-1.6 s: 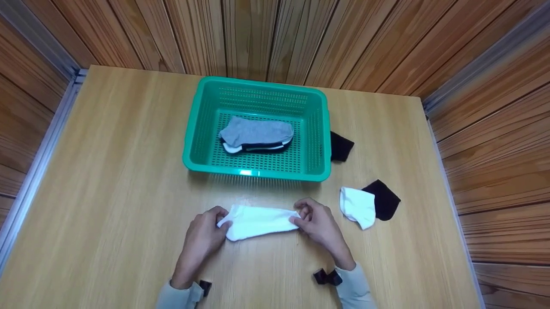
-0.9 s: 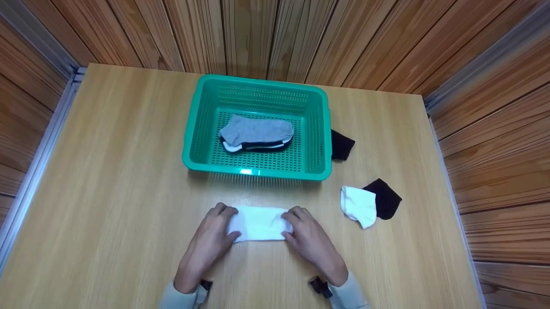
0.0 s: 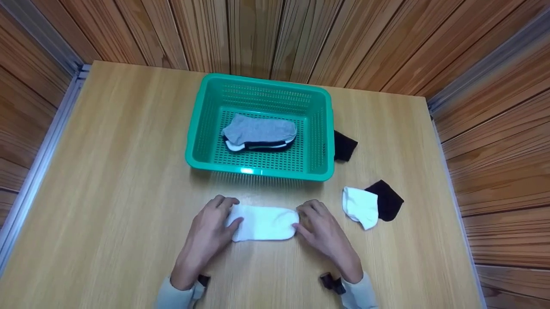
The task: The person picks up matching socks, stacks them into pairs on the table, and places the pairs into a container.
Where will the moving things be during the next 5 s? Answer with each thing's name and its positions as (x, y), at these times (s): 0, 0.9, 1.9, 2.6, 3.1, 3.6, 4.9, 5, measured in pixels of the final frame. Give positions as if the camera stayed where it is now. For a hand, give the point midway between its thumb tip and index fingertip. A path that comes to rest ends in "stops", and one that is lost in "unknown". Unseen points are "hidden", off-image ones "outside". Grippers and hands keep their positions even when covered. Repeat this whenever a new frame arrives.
white ankle sock: (361, 207) (354, 203) (354, 198) (354, 198) (332, 201) (313, 206) (275, 224) (276, 224)
left hand: (244, 212) (220, 149) (209, 117) (208, 117) (210, 116) (236, 153) (268, 217) (265, 217)
right hand: (300, 218) (357, 204) (358, 201) (357, 200) (335, 203) (315, 206) (290, 222) (297, 220)

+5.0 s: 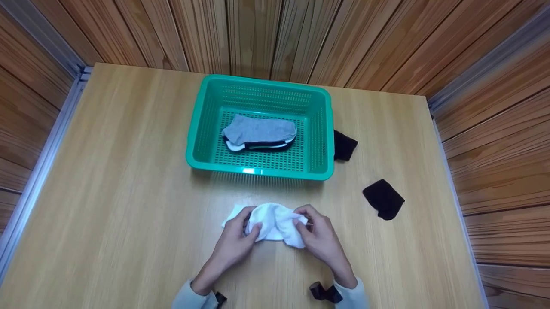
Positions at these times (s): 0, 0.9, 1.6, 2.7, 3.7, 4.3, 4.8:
white ankle sock: (277, 224) (279, 225) (271, 224) (265, 224) stops
left hand: (266, 217) (259, 217) (280, 222) (254, 211) (237, 217) stops
right hand: (297, 219) (310, 211) (281, 215) (289, 222) (293, 222) (301, 218) (296, 220)

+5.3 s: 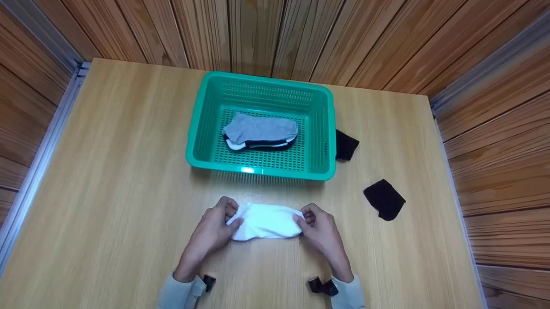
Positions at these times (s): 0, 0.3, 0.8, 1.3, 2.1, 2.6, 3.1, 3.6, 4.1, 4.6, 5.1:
white ankle sock: (266, 221) (266, 221) (267, 222) (268, 218) (271, 192) (271, 171) (271, 155) (266, 134) (264, 119) (263, 124) (262, 125)
left hand: (244, 215) (244, 215) (242, 218) (244, 212) (248, 182) (242, 162) (247, 142) (245, 123) (241, 115) (237, 117) (235, 120)
right hand: (301, 216) (303, 215) (304, 217) (309, 216) (313, 186) (318, 170) (314, 147) (303, 126) (299, 116) (295, 122) (294, 125)

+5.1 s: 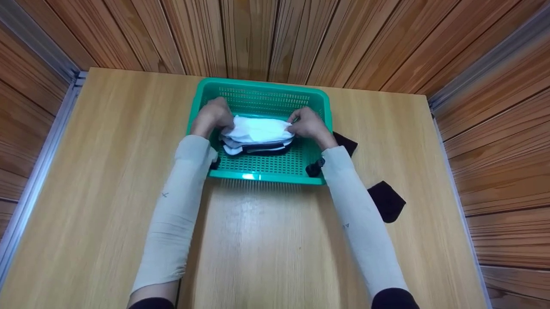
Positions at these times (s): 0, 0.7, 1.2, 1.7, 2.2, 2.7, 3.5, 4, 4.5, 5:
black ankle sock: (388, 201) (388, 201) (388, 201) (388, 201) (388, 201) (388, 201) (382, 210) (366, 213) (336, 216) (310, 225)
left hand: (232, 126) (233, 123) (233, 115) (235, 110) (215, 112) (210, 113) (208, 114) stops
right hand: (291, 129) (292, 127) (304, 123) (336, 124) (376, 150) (391, 180) (392, 195) (379, 200) (352, 202) (326, 211)

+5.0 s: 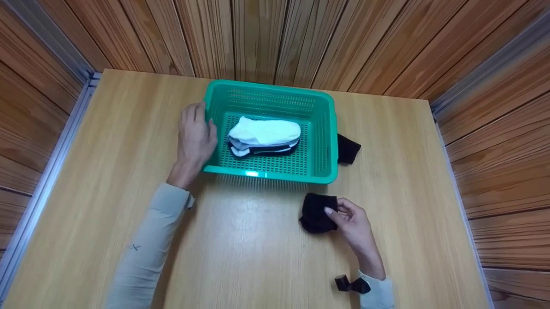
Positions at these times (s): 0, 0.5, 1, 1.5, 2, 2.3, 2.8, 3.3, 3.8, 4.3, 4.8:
black ankle sock: (318, 213) (302, 216) (285, 223) (278, 226) (268, 221) (264, 222) stops
left hand: (215, 112) (259, 177) (274, 214) (278, 225) (260, 219) (263, 223) (262, 219) (247, 216) (254, 221) (255, 224) (256, 214)
right hand: (330, 210) (314, 213) (295, 219) (291, 216) (272, 216) (265, 214) (285, 213) (303, 219) (294, 226) (296, 228) (304, 223)

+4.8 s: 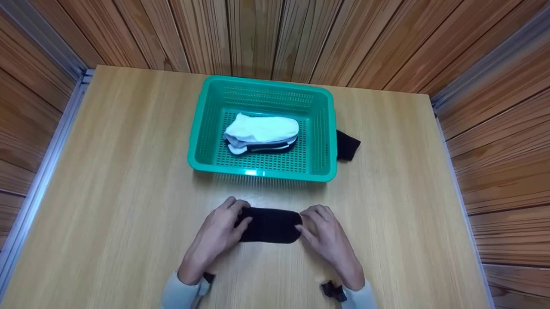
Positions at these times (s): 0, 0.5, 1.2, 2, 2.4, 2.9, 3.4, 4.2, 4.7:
black ankle sock: (347, 146) (347, 146) (347, 146) (343, 144) (345, 144) (344, 148) (347, 158) (338, 198) (320, 206)
left hand: (254, 213) (244, 184) (229, 134) (223, 110) (219, 108) (212, 107) (212, 107) (214, 106) (237, 135)
right hand: (303, 221) (335, 203) (349, 166) (342, 147) (343, 148) (346, 151) (348, 160) (335, 197) (320, 206)

